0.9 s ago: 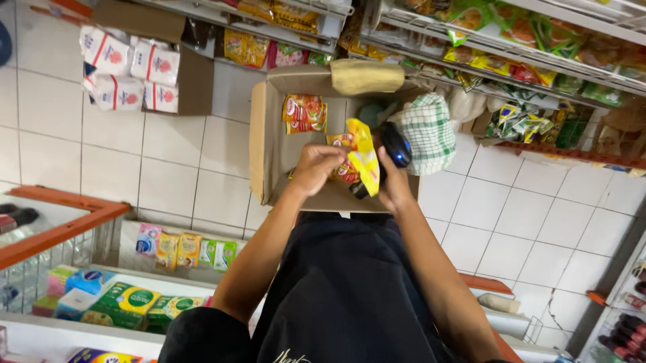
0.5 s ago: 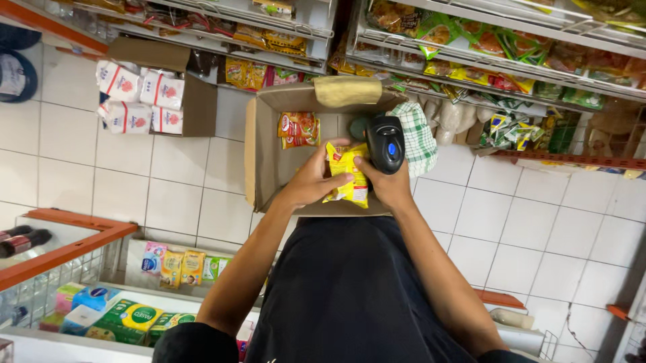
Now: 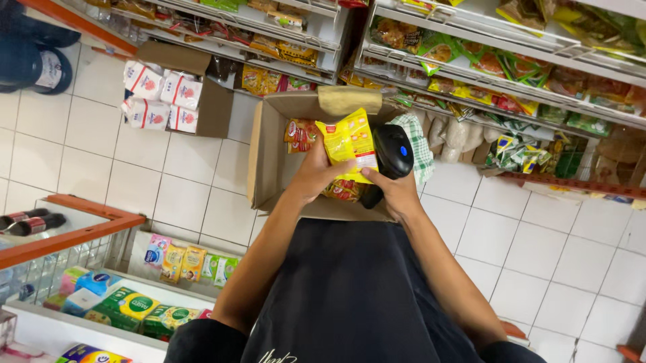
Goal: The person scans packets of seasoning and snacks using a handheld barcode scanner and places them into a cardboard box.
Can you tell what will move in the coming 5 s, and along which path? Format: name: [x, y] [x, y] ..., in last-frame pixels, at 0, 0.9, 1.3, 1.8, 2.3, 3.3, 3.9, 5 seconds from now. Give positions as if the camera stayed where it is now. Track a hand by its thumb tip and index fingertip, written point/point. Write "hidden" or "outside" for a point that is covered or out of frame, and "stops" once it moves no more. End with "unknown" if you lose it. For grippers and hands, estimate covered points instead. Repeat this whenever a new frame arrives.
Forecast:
yellow seasoning packets: [348, 144] [356, 127] [364, 132] [362, 178] [358, 161] [335, 138] [345, 152] [349, 138]
black handheld barcode scanner: [392, 153] [408, 143] [424, 135] [407, 129] [411, 129] [379, 163] [408, 139] [391, 138]
green and white checked cloth: [418, 146] [418, 146] [418, 146] [418, 146] [418, 146] [418, 146] [384, 153] [361, 156]
left hand: [351, 158]/[343, 131] [345, 140]/[347, 124] [327, 135]/[333, 128] [367, 161]/[367, 153] [360, 150]/[360, 147] [330, 128]/[328, 125] [330, 137]/[330, 132] [347, 136]/[370, 138]
right hand: [363, 175]/[373, 147] [381, 154]/[393, 140] [391, 153]/[404, 140] [386, 162]/[389, 142] [380, 151]/[390, 139] [365, 186]/[369, 168] [391, 156]/[402, 145] [365, 158]/[377, 139]

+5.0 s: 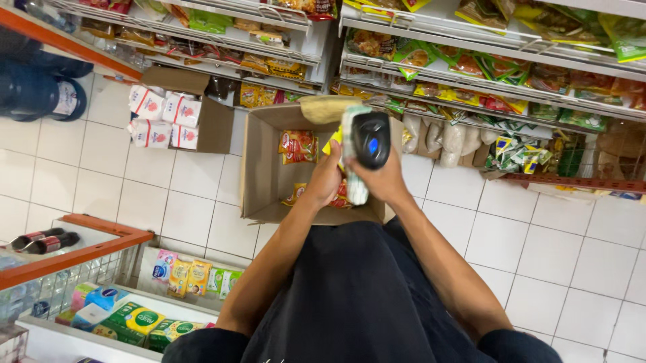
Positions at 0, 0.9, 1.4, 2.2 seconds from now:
yellow seasoning packets: [333, 144] [322, 168] [322, 167] [324, 162]
black handheld barcode scanner: [370, 140] [361, 165] [357, 168] [421, 143]
green and white checked cloth: [352, 161] [345, 190] [353, 191] [391, 156]
left hand: [330, 142]/[354, 142] [334, 137]/[354, 136] [337, 148]/[352, 144] [321, 148]/[330, 151]
right hand: [346, 161]/[358, 142] [344, 190]/[351, 159] [343, 190]/[347, 164] [396, 161]/[411, 148]

